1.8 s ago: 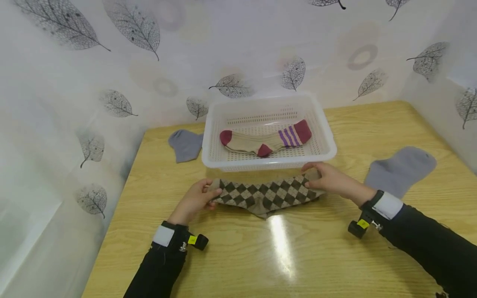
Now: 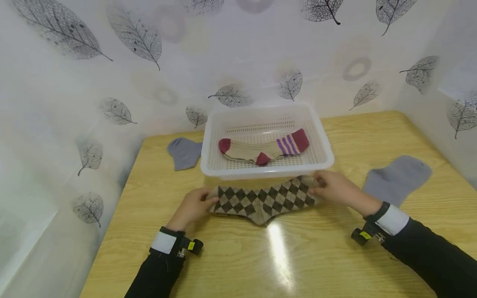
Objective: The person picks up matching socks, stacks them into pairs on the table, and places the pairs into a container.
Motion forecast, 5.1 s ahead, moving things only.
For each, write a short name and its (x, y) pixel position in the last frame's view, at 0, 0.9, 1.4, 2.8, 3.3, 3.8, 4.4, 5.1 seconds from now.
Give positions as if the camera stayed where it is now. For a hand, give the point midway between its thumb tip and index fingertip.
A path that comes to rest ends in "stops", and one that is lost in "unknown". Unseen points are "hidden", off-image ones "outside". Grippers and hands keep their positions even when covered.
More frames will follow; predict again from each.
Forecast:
brown argyle sock pair: (264, 202) (257, 150) (259, 141) (261, 148) (264, 150) (261, 150) (256, 152) (257, 151)
left hand: (217, 200) (203, 139) (216, 126) (234, 136) (254, 154) (254, 156) (250, 148) (175, 161)
right hand: (311, 189) (312, 134) (304, 125) unknown

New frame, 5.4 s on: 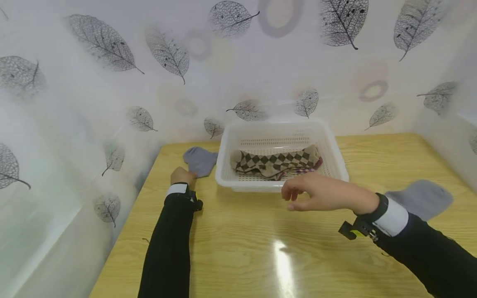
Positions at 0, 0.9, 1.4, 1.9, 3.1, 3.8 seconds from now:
gray sock: (201, 161) (214, 194) (266, 209) (269, 211) (276, 207) (277, 213)
left hand: (191, 176) (211, 217) (261, 231) (256, 212) (238, 211) (241, 200)
right hand: (286, 205) (275, 229) (279, 228) (274, 218) (310, 209) (308, 208)

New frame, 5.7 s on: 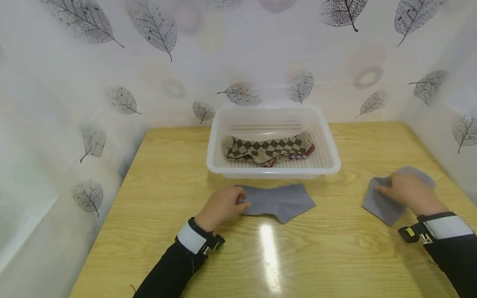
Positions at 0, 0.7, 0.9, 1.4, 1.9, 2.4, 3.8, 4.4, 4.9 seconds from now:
gray sock: (276, 201) (276, 201) (276, 201) (276, 201) (276, 201) (276, 201) (276, 201) (276, 201) (267, 211)
gray sock: (388, 192) (351, 197) (337, 199) (288, 197) (272, 201) (273, 197) (274, 197) (272, 199) (270, 199)
left hand: (248, 204) (251, 204) (253, 201) (271, 190) (259, 190) (255, 186) (229, 197) stops

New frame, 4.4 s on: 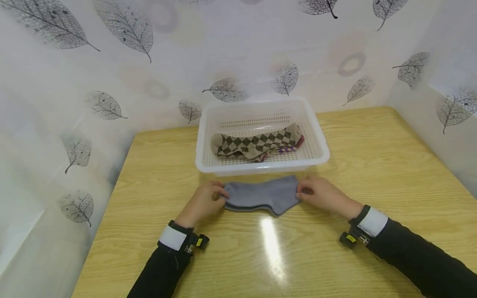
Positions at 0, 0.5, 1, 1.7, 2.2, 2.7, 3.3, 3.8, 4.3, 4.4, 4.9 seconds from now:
gray sock: (257, 208) (260, 206) (259, 202) (257, 143) (255, 130) (258, 139) (255, 141) (259, 144) stops
gray sock: (263, 195) (262, 195) (261, 195) (258, 138) (257, 126) (258, 136) (256, 138) (259, 141) stops
left hand: (225, 197) (225, 197) (219, 198) (209, 140) (216, 123) (222, 131) (220, 127) (224, 137) (233, 135) (241, 137) (252, 150)
right hand: (298, 195) (298, 191) (302, 189) (304, 130) (291, 115) (286, 125) (280, 131) (289, 132) (280, 128) (274, 131) (270, 147)

